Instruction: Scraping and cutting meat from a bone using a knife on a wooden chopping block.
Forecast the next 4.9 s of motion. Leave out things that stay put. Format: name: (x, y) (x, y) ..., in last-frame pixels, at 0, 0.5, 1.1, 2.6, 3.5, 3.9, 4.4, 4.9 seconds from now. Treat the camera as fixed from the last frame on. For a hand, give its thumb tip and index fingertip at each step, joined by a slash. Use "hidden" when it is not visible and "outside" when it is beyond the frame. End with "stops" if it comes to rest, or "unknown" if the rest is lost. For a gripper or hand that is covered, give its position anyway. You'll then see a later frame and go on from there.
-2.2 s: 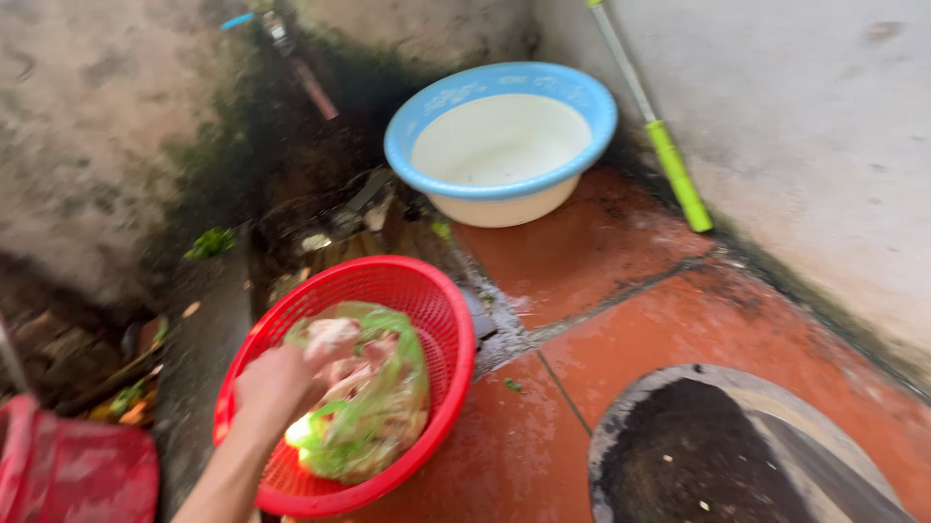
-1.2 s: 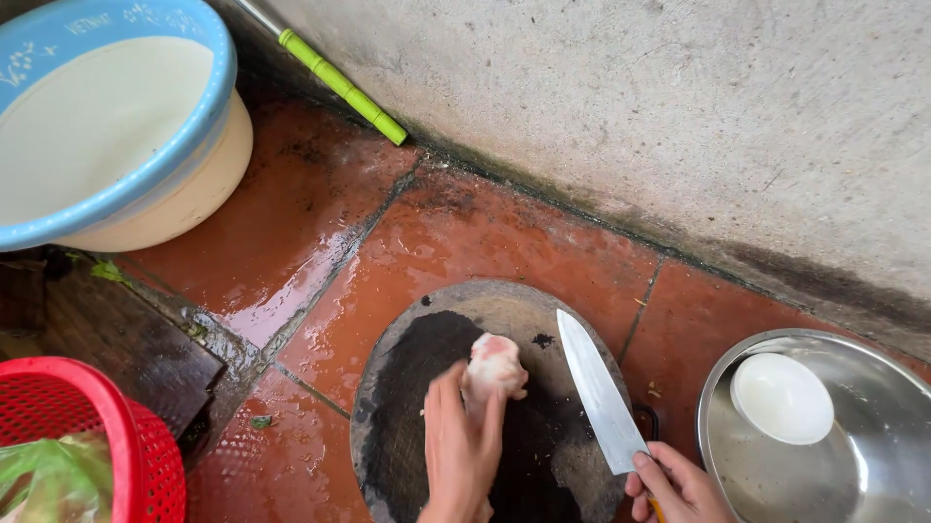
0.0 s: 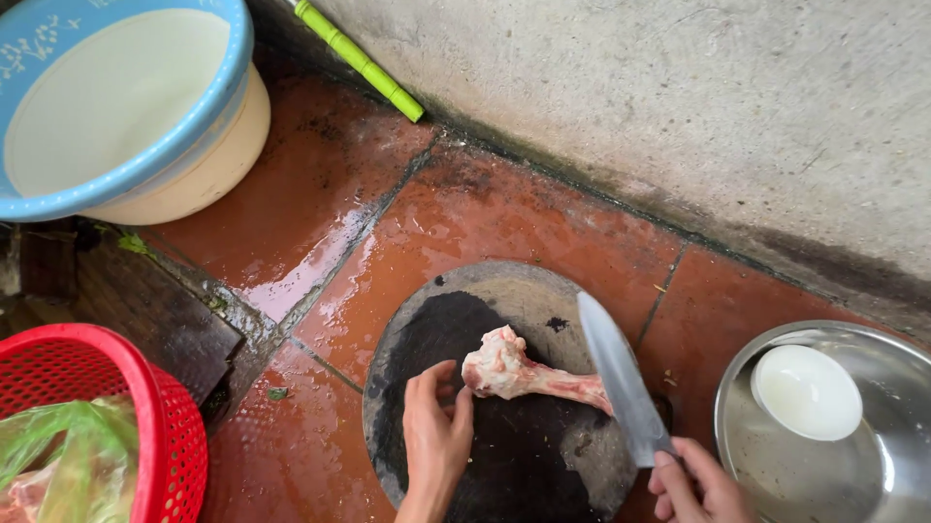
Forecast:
raw meaty bone: (545, 381) (552, 385) (549, 387) (556, 387) (512, 397) (498, 411) (478, 419) (552, 405)
kitchen knife with orange handle: (628, 389) (518, 411) (513, 405) (655, 368) (646, 377) (609, 388) (590, 403) (616, 405)
left hand: (472, 396)/(456, 370) (470, 394)/(464, 385) (466, 390)/(462, 388) (534, 398)/(533, 364) (528, 404)/(512, 420) (494, 383)/(478, 389) (486, 400)/(484, 418) (535, 432)/(527, 426)
right hand: (664, 467)/(652, 454) (564, 463)/(562, 444) (558, 458)/(555, 439) (677, 444)/(664, 438) (671, 451)/(657, 446) (648, 459)/(636, 450) (638, 468)/(628, 456) (659, 484)/(648, 477)

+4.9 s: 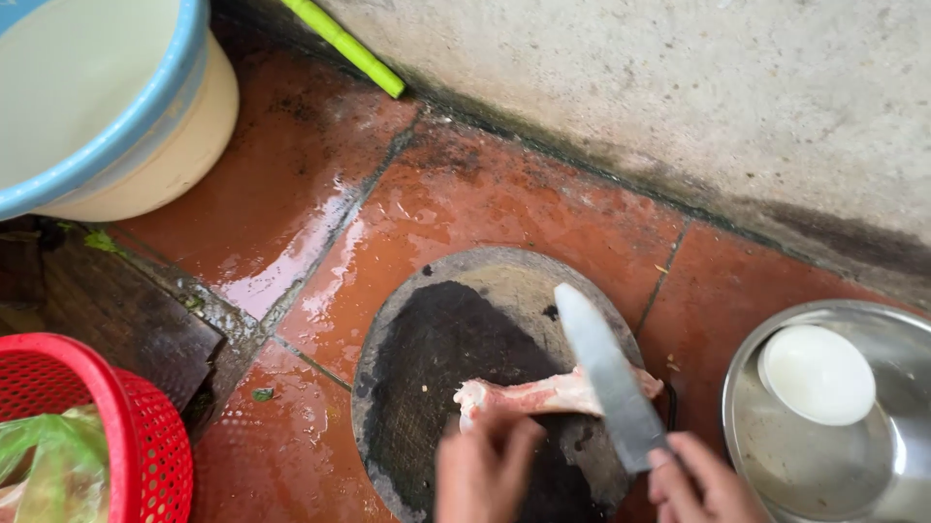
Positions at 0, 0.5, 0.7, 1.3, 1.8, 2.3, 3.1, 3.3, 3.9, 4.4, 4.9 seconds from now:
raw meaty bone: (550, 394) (555, 390) (557, 395) (561, 400) (564, 401) (588, 397) (574, 396) stops
kitchen knife with orange handle: (615, 386) (589, 429) (594, 434) (593, 439) (594, 442) (578, 420) (566, 431) (555, 404) (566, 432) (566, 441) (558, 420)
left hand: (533, 423)/(524, 416) (533, 406)/(527, 407) (546, 400)/(537, 402) (550, 409)/(539, 415) (551, 405)/(543, 406) (545, 405)/(540, 403) (523, 415)/(519, 413) (517, 421)/(511, 416) (497, 421)/(497, 404) (525, 419)/(520, 413) (517, 425)/(519, 420)
right hand: (662, 466)/(650, 459) (630, 510)/(622, 496) (636, 516)/(627, 503) (638, 518)/(626, 509) (640, 522)/(628, 512) (611, 499)/(609, 505) (601, 507)/(597, 507) (586, 478)/(584, 486) (605, 511)/(599, 507) (613, 521)/(604, 505) (586, 498)/(589, 509)

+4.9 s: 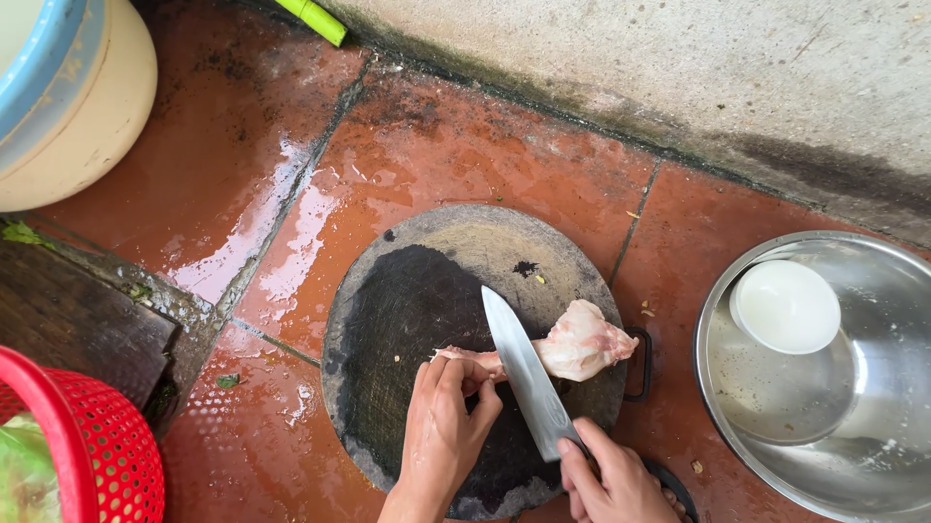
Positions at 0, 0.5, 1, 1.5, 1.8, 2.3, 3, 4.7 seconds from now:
raw meaty bone: (541, 357) (535, 355) (538, 356) (532, 358) (535, 360) (534, 358) (535, 361) (522, 367)
kitchen knife with orange handle: (531, 381) (518, 368) (518, 374) (506, 361) (517, 405) (509, 408) (490, 381) (475, 393)
small scrap of meat: hidden hidden hidden hidden (488, 387) (488, 387) (467, 375) (455, 386)
left hand: (485, 391)/(486, 386) (461, 399)/(453, 395) (478, 390)/(475, 378) (469, 397)/(463, 388) (461, 393)/(454, 386) (457, 390)/(449, 386) (450, 388)/(440, 382) (454, 396)/(449, 403)
right hand: (563, 455)/(567, 465) (551, 438)/(553, 450) (546, 443)/(553, 463) (528, 431)/(535, 451) (545, 469)/(550, 489) (535, 475)/(536, 492) (509, 449)/(496, 452) (508, 465)/(509, 482)

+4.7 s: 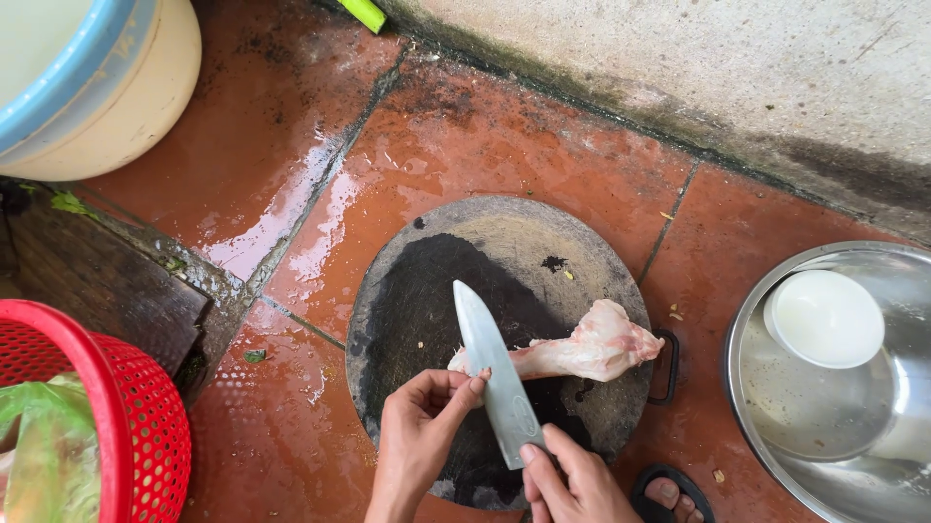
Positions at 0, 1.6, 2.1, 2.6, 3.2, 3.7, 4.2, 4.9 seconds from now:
raw meaty bone: (553, 357) (553, 357) (553, 357) (553, 357) (545, 340) (549, 336) (555, 335) (550, 329)
kitchen knife with orange handle: (499, 384) hidden (566, 378) (561, 366) (514, 359) (522, 354) (536, 353) (614, 321)
small white bowl: (825, 318) (860, 334) (456, 231) (438, 229) stops
small scrap of meat: (483, 375) (818, 309) (436, 235) (423, 233) stops
left hand: (480, 385)/(474, 392) (812, 400)/(806, 384) (451, 269)/(473, 287) (437, 349)/(434, 348) (469, 401)/(435, 356) (469, 391)/(443, 355) (472, 395)/(447, 356) (528, 358)/(520, 341)

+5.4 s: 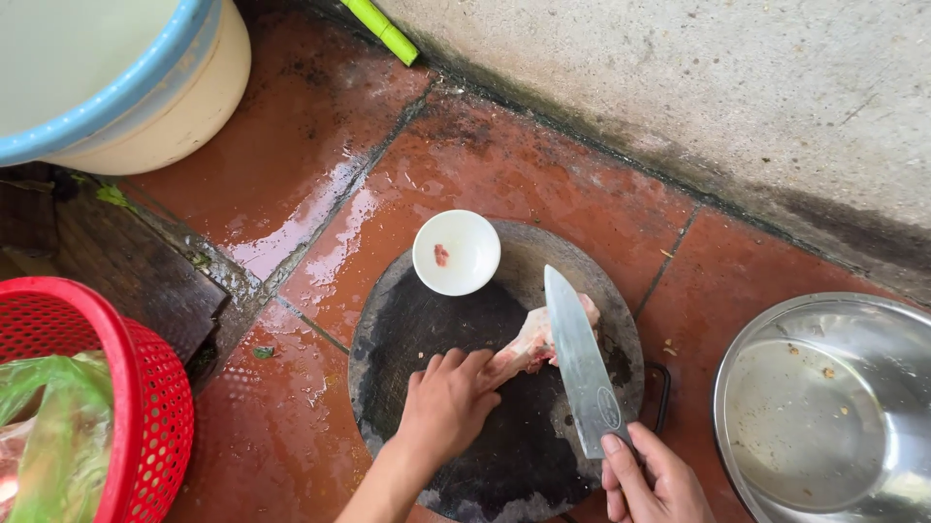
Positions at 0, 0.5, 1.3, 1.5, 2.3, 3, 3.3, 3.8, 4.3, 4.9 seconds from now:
raw meaty bone: (512, 357) (519, 361) (549, 347) (549, 347) (545, 351) (539, 354) (534, 357) stops
kitchen knife with orange handle: (585, 370) (566, 409) (564, 409) (564, 412) (560, 420) (543, 406) (547, 414) (529, 391) (549, 414) (540, 414)
left hand: (489, 401)/(487, 357) (501, 400)/(478, 365) (517, 360)/(510, 361) (514, 359)/(505, 365) (508, 366)/(496, 367) (498, 383)/(489, 380) (490, 383)/(485, 383) (480, 387)/(471, 388) (499, 383)/(490, 379) (487, 391)/(479, 390)
right hand: (611, 451)/(598, 458) (605, 471)/(599, 483) (602, 470)/(598, 483) (604, 469)/(597, 482) (603, 474)/(612, 503) (583, 455)/(590, 483) (593, 461)/(610, 491) (566, 437)/(574, 464) (594, 463)/(605, 492) (581, 458)/(598, 492)

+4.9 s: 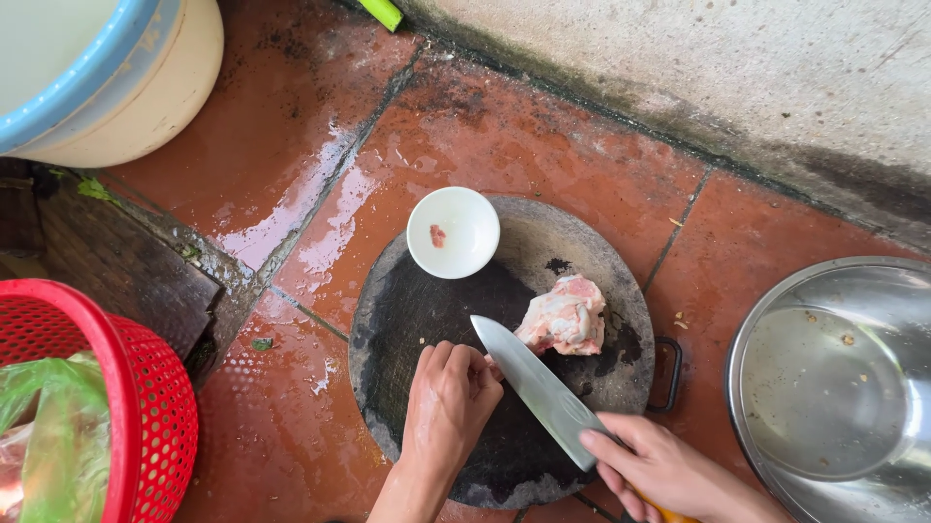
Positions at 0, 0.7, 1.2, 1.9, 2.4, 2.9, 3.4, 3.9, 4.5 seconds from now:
raw meaty bone: (532, 336) (536, 342) (536, 343) (533, 343) (531, 348) (531, 348) (529, 349) (517, 358) (531, 350)
kitchen knife with orange handle: (544, 395) (549, 402) (557, 415) (542, 395) (523, 380) (531, 384) (514, 361) (542, 362) (538, 389)
small scrap of meat: hidden hidden hidden (475, 373) (441, 243) (449, 247) stops
left hand: (486, 376)/(478, 375) (505, 383)/(489, 374) (505, 384)/(486, 374) (477, 380)/(465, 388) (434, 266)/(442, 247) (484, 407)/(456, 370) (469, 419)/(458, 384) (494, 389)/(488, 388) (481, 416)/(447, 377)
right hand: (588, 440)/(607, 474) (593, 447)/(608, 478) (605, 461)/(618, 487) (584, 441)/(598, 472) (565, 427)/(568, 452) (570, 431)/(573, 457) (543, 409)/(543, 430) (573, 421)/(574, 448) (574, 437)/(579, 465)

